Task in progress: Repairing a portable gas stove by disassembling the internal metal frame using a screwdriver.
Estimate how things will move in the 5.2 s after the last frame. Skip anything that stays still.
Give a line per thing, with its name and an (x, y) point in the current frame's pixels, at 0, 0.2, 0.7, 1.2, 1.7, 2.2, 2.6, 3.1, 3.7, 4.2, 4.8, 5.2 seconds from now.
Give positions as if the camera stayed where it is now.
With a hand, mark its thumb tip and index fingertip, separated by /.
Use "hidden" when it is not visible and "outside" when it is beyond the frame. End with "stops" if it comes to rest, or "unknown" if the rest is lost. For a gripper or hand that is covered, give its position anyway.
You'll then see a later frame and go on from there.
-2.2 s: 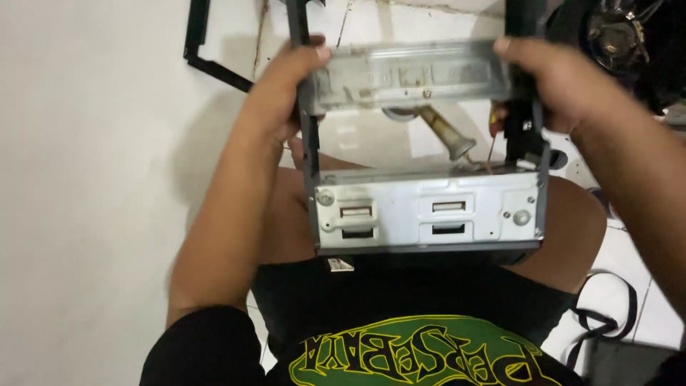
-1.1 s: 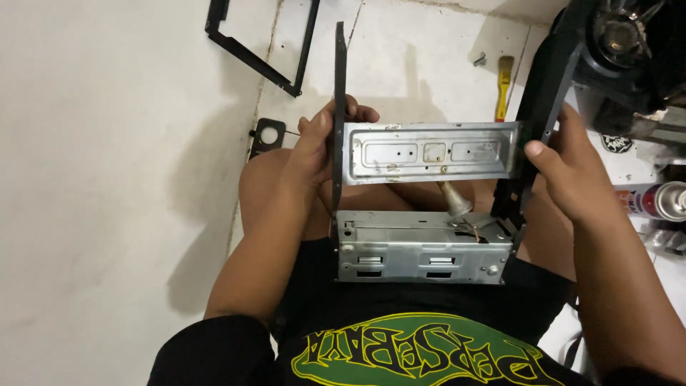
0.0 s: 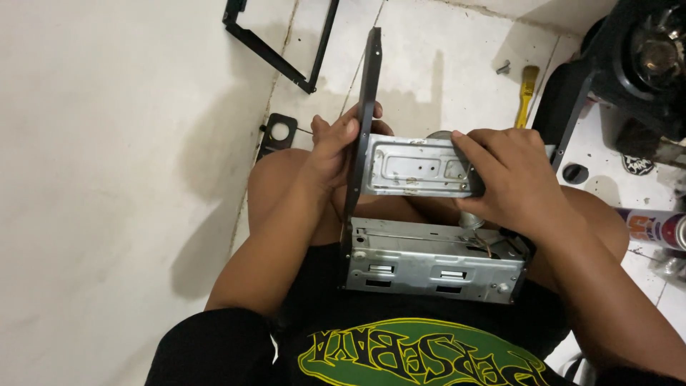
left hand: (351, 123)/(375, 114) (353, 124)/(377, 112) (354, 128)/(378, 115) (357, 131)/(379, 121) (361, 132)/(381, 121) (360, 131)/(382, 119) (353, 133)/(372, 119) (350, 130)/(368, 123) (355, 131)/(374, 121) (357, 130)/(375, 126) (353, 129)/(367, 125) (352, 135)/(368, 128)
right hand: (452, 194)/(452, 131) (463, 197)/(458, 129) (462, 198)/(455, 130) (461, 200)/(458, 131) (462, 196)/(459, 132) (450, 207)/(462, 133) (577, 163)/(627, 110) (509, 210)/(538, 131) (515, 207)/(535, 144) (516, 208)/(532, 143) (508, 196)/(506, 138) (512, 210)/(500, 149)

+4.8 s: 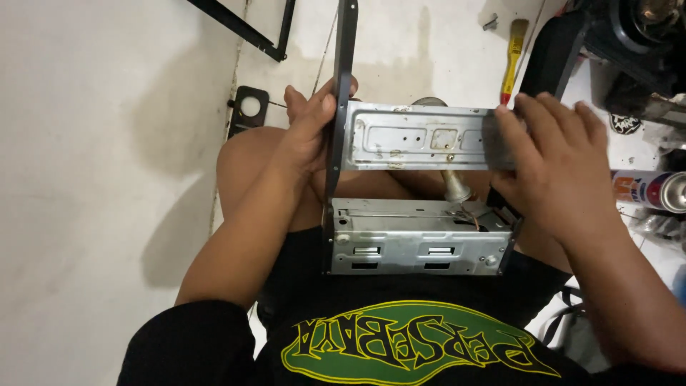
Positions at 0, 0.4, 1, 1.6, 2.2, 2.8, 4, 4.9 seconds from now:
left hand: (331, 100)/(348, 93) (330, 108)/(349, 97) (328, 101)/(348, 93) (331, 97)/(352, 90) (325, 100)/(346, 91) (322, 100)/(344, 91) (333, 102)/(360, 81) (333, 100)/(361, 79)
right hand: (503, 168)/(505, 105) (507, 183)/(498, 118) (498, 186)/(506, 91) (506, 178)/(489, 98) (548, 168)/(608, 82) (491, 215)/(492, 191) (512, 168)/(514, 110) (494, 173)/(517, 113)

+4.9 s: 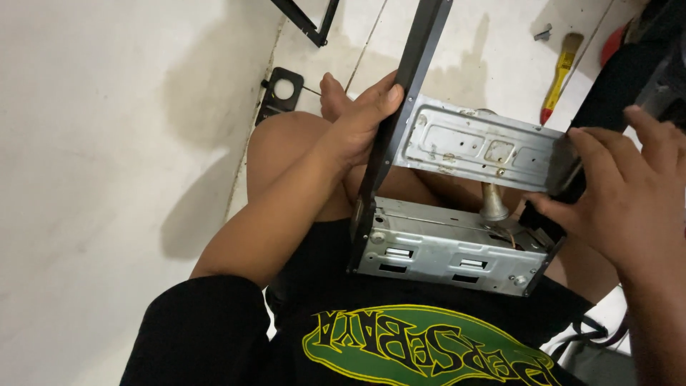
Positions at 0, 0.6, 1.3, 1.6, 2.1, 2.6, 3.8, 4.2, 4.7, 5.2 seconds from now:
metal gas stove frame with black side rails: (469, 180) (469, 179) (473, 182) (475, 184) stops
left hand: (396, 91)/(420, 75) (396, 91)/(418, 75) (400, 96)/(395, 37) (449, 185)/(530, 91) (451, 164)/(530, 97) (447, 156)/(520, 107) (448, 159)/(517, 106) (446, 160)/(515, 105) (444, 159)/(514, 107) (500, 162)/(494, 117)
right hand: (538, 190)/(576, 133) (477, 181)/(499, 105) (464, 176)/(492, 105) (463, 178)/(497, 116) outside (649, 101)/(658, 46) (656, 105)/(667, 47) (654, 103)/(661, 49) (654, 103)/(664, 47) (649, 98)/(659, 46)

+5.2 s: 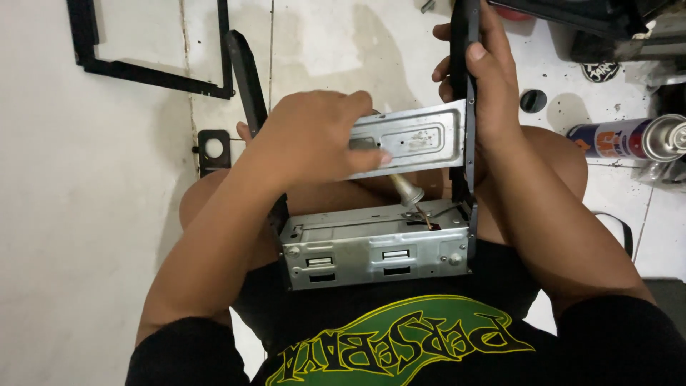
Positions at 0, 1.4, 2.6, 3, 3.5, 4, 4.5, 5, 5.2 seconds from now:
left hand: (378, 155)/(361, 116) (454, 137)/(427, 127) (455, 136)/(422, 131) (458, 140)/(423, 136) (460, 142)/(434, 139) (458, 142)/(426, 136) (453, 141)/(420, 136) stops
right hand: (477, 49)/outside (477, 49)/outside (507, 78)/(491, 59) (521, 98)/(519, 88) (511, 96)/(512, 90) (523, 109)/(520, 93) (531, 158)/(529, 153) (476, 182)/(473, 175) (471, 180)/(468, 174)

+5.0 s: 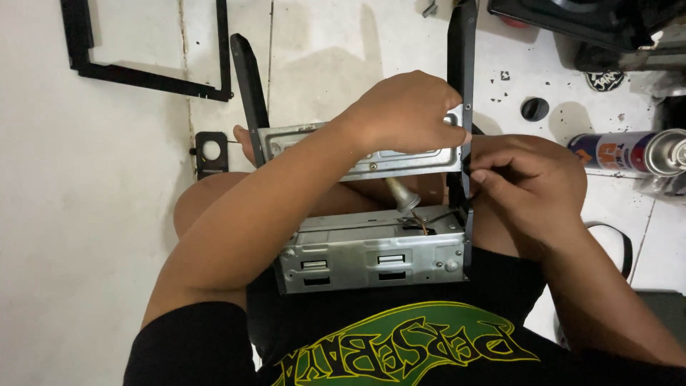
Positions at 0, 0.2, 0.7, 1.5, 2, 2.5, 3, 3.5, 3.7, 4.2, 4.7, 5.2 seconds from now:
small black screw: (471, 169) (468, 168) (468, 164) (465, 163) (467, 162) (464, 165) (474, 114) (469, 110) stops
right hand: (479, 180)/(476, 173) (474, 178)/(471, 172) (475, 175)/(475, 171) (475, 173)/(478, 169) (475, 171)/(477, 167) (472, 176)/(474, 170) (490, 120)/(486, 115) (481, 116)/(479, 114) (478, 117)/(476, 112) (481, 117)/(478, 114) (477, 113)/(481, 110) (480, 111)/(480, 106)

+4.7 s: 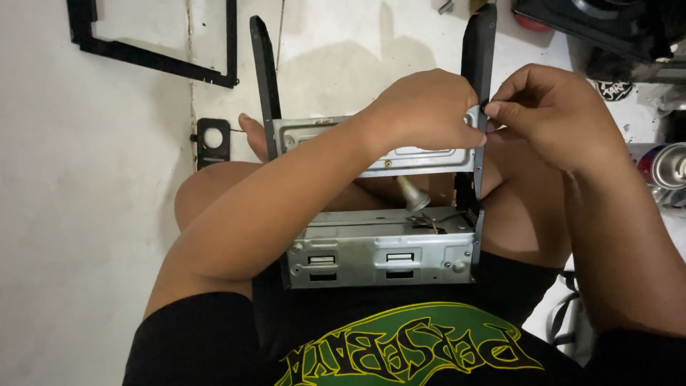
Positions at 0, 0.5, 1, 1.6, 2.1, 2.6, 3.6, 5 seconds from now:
black-handled screwdriver: hidden hidden hidden (496, 125) (496, 125) (511, 126) hidden (537, 178)
right hand: (495, 111)/(499, 108) (498, 109)/(498, 104) (582, 102)/(578, 94) (549, 204)/(546, 202) (535, 203)/(537, 194) (545, 176)/(548, 160) (572, 179)/(615, 150) (535, 136)/(574, 123)

